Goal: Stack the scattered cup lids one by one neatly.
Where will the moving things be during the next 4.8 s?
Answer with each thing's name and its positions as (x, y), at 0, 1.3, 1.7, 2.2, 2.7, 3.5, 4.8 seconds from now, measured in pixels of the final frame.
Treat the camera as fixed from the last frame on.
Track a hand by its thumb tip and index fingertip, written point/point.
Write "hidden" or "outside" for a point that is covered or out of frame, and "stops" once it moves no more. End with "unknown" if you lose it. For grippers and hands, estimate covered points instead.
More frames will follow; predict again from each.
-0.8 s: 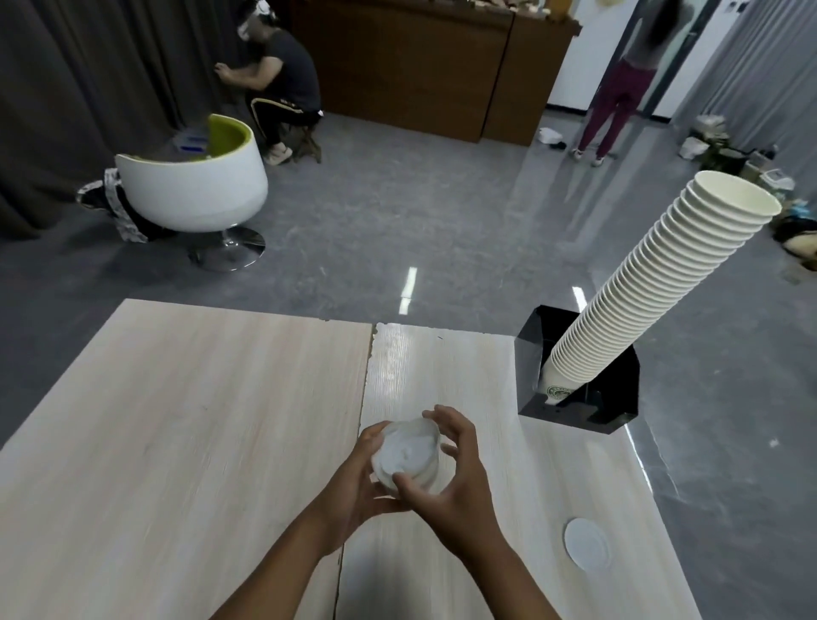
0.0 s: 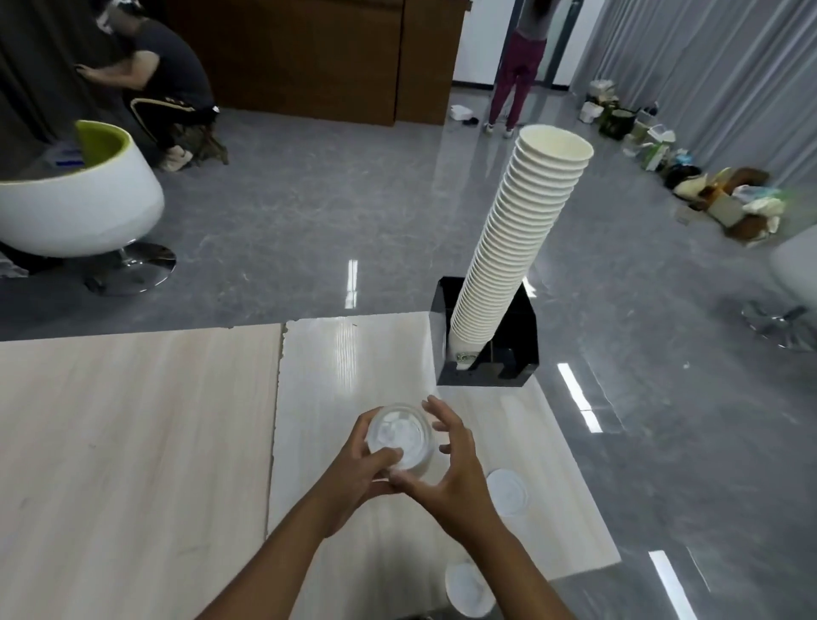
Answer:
stack of white plastic cup lids: (400, 438) (450, 487) (453, 482) (453, 484) (447, 476) (427, 476) (384, 454)
translucent plastic cup lid: (506, 492) (509, 469) (467, 471) hidden hidden hidden hidden
translucent plastic cup lid: (470, 588) (470, 588) (470, 588) (470, 588) (470, 588) (470, 586) (411, 446)
left hand: (408, 444)/(395, 408) (450, 489)/(441, 460) (455, 457)/(452, 448) (458, 485)/(434, 442) (447, 482)/(428, 444) (428, 491)/(406, 451) (386, 461)/(374, 422)
right hand: (386, 471)/(428, 401) (490, 497)/(510, 438) (447, 510)/(461, 434) (436, 512)/(453, 442) (431, 502)/(447, 439) outside/(461, 538) (390, 481)/(414, 410)

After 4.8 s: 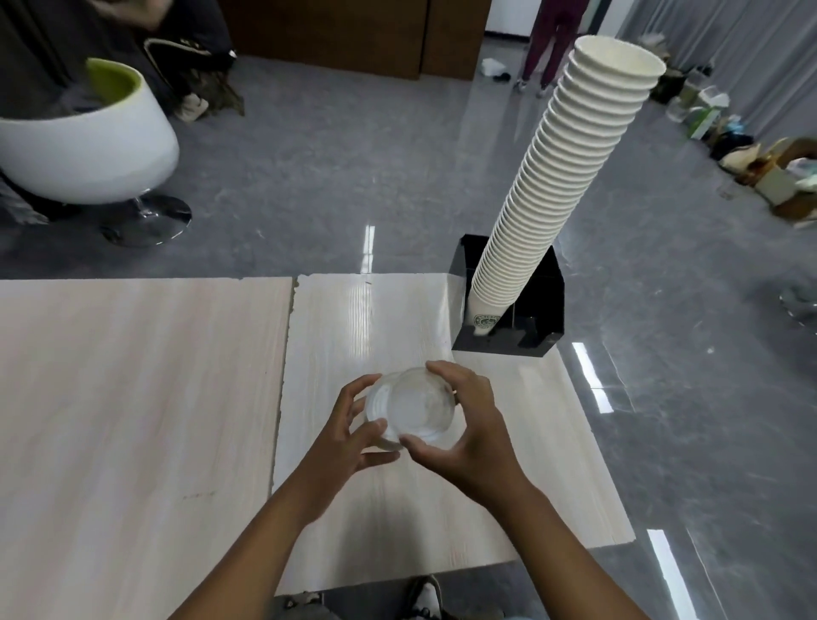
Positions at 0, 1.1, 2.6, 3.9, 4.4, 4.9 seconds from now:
stack of white plastic cup lids: (391, 410) (513, 385) (570, 293) (559, 294) (559, 296) (552, 299)
left hand: (392, 418)/(382, 377) (507, 394)/(500, 351) (557, 306)/(559, 280) (546, 307)/(545, 281) (547, 311)/(545, 283) (541, 314)/(538, 286)
right hand: (396, 439)/(426, 366) (496, 418)/(548, 362) (564, 310)/(585, 274) (552, 309)/(574, 273) (549, 314)/(574, 275) (545, 317)/(568, 278)

